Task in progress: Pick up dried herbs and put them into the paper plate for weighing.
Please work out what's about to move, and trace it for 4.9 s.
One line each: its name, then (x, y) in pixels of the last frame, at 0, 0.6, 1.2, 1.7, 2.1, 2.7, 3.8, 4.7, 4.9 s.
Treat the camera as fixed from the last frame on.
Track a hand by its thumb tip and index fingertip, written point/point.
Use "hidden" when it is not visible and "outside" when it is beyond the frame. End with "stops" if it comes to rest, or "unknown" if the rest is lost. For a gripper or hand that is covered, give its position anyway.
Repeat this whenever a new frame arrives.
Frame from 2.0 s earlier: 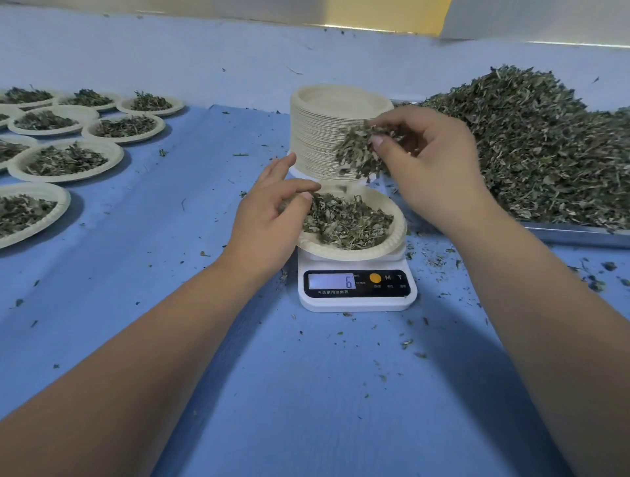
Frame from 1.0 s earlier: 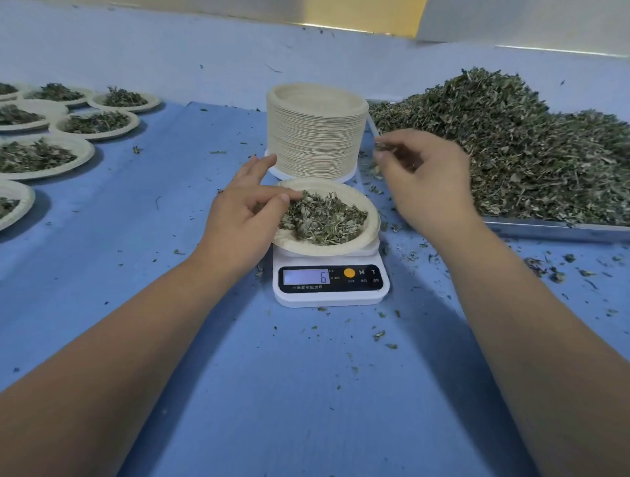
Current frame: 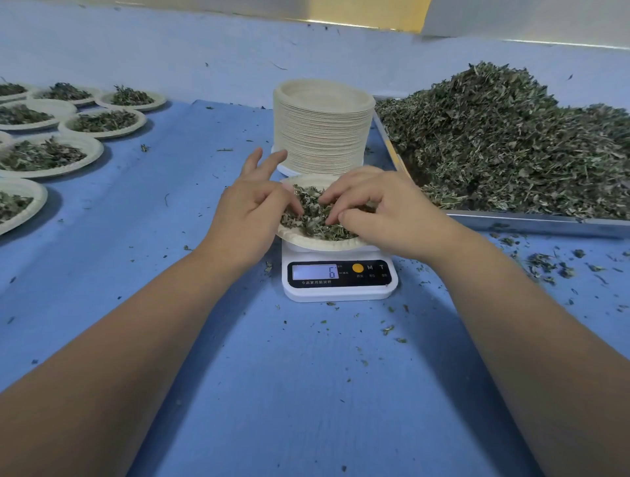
paper plate: (329, 212) (329, 212) (329, 212) (329, 212) (329, 212) (329, 212) (329, 212) (317, 208) (253, 201)
pinch of dried herbs: hidden hidden (421, 177) (387, 111) (310, 163) (325, 169) hidden hidden hidden
left hand: (288, 192)/(308, 217) (267, 174)/(287, 168) (259, 165)/(283, 167) (248, 177)/(272, 176) (247, 177)/(270, 178) (245, 175)/(273, 176) (290, 188)/(305, 173) (263, 186)/(276, 185) (196, 189)/(214, 166)
right hand: (343, 214)/(324, 223) (407, 181)/(428, 211) (431, 165)/(425, 179) (379, 110)/(398, 133) (291, 164)/(305, 168) (288, 120)/(320, 165) (337, 199)/(325, 198) (359, 180)/(362, 184) (294, 185)/(310, 200)

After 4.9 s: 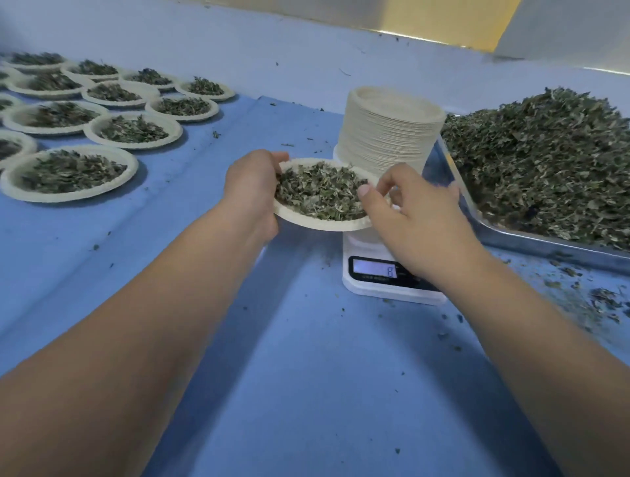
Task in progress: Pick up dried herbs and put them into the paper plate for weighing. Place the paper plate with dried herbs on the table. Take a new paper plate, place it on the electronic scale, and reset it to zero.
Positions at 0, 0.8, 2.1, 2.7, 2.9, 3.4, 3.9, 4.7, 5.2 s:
paper plate: (325, 194) outside hidden hidden hidden hidden hidden hidden hidden
paper plate: (397, 105) (397, 105) (397, 105) (397, 105) (397, 105) (397, 105) (399, 105) (384, 107) (388, 205)
left hand: (273, 176)/(291, 157) outside (387, 129)/(398, 123) (387, 109)/(398, 117) (387, 111)/(387, 125) (407, 108)/(393, 119) (395, 126)/(437, 107) (332, 158)/(350, 151) (326, 193)/(342, 185)
right hand: (370, 183)/(381, 200) outside/(18, 273) (455, 205)/(479, 207) (453, 212)/(481, 215) (454, 214)/(482, 217) (454, 215)/(481, 218) (453, 215)/(480, 217) (451, 215)/(479, 215) (450, 219)/(480, 214)

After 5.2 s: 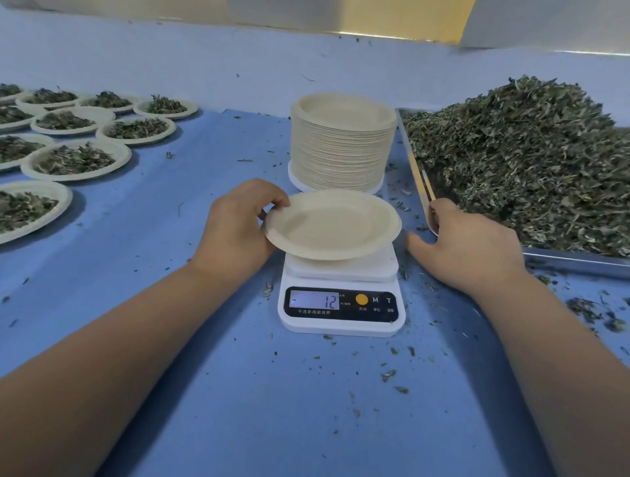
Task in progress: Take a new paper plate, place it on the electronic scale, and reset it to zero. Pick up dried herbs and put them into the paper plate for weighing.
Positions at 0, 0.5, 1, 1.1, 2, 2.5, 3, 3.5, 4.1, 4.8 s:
left hand: (267, 215)/(283, 205) (248, 231)/(276, 202) (254, 233)/(282, 215) (253, 231)/(283, 214) (264, 178)/(277, 184) (276, 184)/(282, 204) (269, 184)/(289, 189) (261, 183)/(288, 195) (260, 186)/(288, 195) (262, 191)/(289, 198)
right hand: (409, 231)/(441, 223) (411, 231)/(442, 227) (418, 223)/(438, 219) (418, 223)/(437, 217) (384, 302)/(382, 193) (381, 300)/(382, 189) (427, 188)/(438, 174) (435, 200)/(457, 210) (443, 195)/(456, 198) (463, 181)/(449, 181)

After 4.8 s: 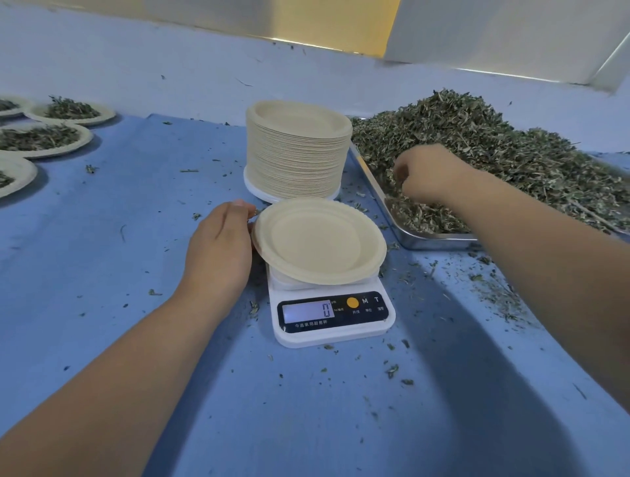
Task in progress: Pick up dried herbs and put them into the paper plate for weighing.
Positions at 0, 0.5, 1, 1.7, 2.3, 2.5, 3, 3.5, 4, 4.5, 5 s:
handful of dried herbs: hidden hidden hidden (414, 174) (309, 194) (319, 233) (325, 235) stops
clump of dried herbs: hidden hidden hidden hidden hidden hidden hidden hidden hidden (410, 206) (293, 191)
left hand: (236, 204)/(263, 210) (237, 206)/(265, 209) (242, 209)/(268, 219) (240, 209)/(270, 216) (240, 202)/(269, 215) (238, 201)/(268, 214) (249, 209)/(270, 222) (246, 207)/(261, 201) (241, 207)/(256, 198) (239, 208)/(255, 204) (236, 208)/(250, 203)
right hand: (413, 181)/(399, 182) (416, 194)/(392, 184) (393, 197)/(394, 201) (405, 167)/(406, 167) (293, 182)/(290, 177) (300, 211)/(299, 185) (391, 205)/(407, 230) (393, 205)/(415, 233) (395, 202)/(415, 235) (423, 166)/(426, 207) (271, 173)/(302, 201)

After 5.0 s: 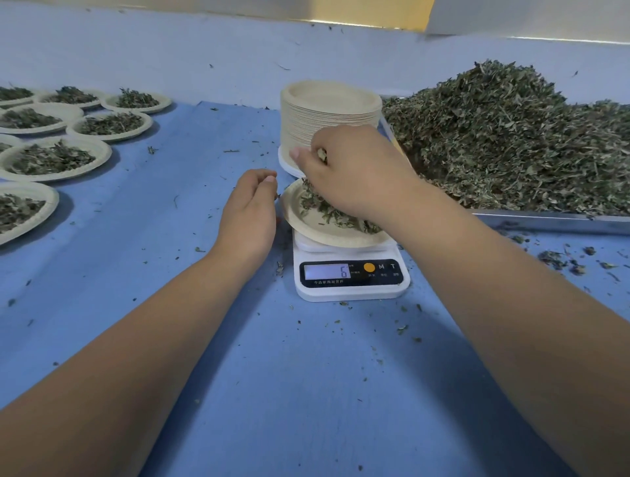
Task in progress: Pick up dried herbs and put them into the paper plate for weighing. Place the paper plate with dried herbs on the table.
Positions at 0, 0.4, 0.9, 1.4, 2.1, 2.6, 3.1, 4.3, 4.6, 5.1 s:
paper plate: (342, 210) (342, 210) (342, 210) (342, 210) (342, 210) (342, 210) (342, 210) (234, 181) (179, 158) (182, 114)
clump of dried herbs: (317, 162) (319, 173) (339, 164) (338, 182) (340, 182) (335, 185) hidden hidden hidden hidden
left hand: (267, 178)/(280, 175) (269, 179)/(282, 174) (270, 180)/(285, 178) (270, 181)/(287, 177) (270, 180)/(289, 179) (269, 180)/(290, 179) (282, 179)/(296, 180) (186, 165)/(196, 150) (126, 151)/(138, 154) (158, 127)/(150, 116)
right hand: (297, 145)/(325, 172) (298, 170)/(308, 171) (325, 178)/(319, 163) (309, 193)/(321, 188) (343, 186)/(318, 180) (326, 187)/(315, 170) (424, 148)/(420, 157) (252, 215)/(265, 186) (182, 176)/(208, 168) (188, 134)/(213, 123)

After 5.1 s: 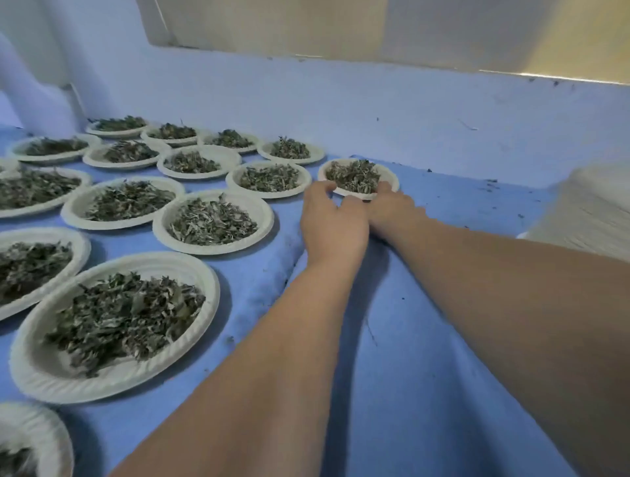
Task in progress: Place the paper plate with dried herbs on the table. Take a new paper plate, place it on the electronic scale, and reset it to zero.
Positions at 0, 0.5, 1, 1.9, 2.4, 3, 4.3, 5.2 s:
paper plate: (358, 178) (354, 162) stops
paper plate: (608, 187) (608, 187) (608, 187) (608, 187) (608, 187) outside outside outside
left hand: (343, 199)/(332, 182) (349, 202)/(353, 199) (361, 196)/(369, 191) (405, 202)/(436, 188) outside outside outside (541, 399)/(586, 371)
right hand: (353, 200)/(380, 187) (345, 175)/(372, 169) (358, 194)/(391, 185) (444, 262)/(430, 245) outside outside outside outside

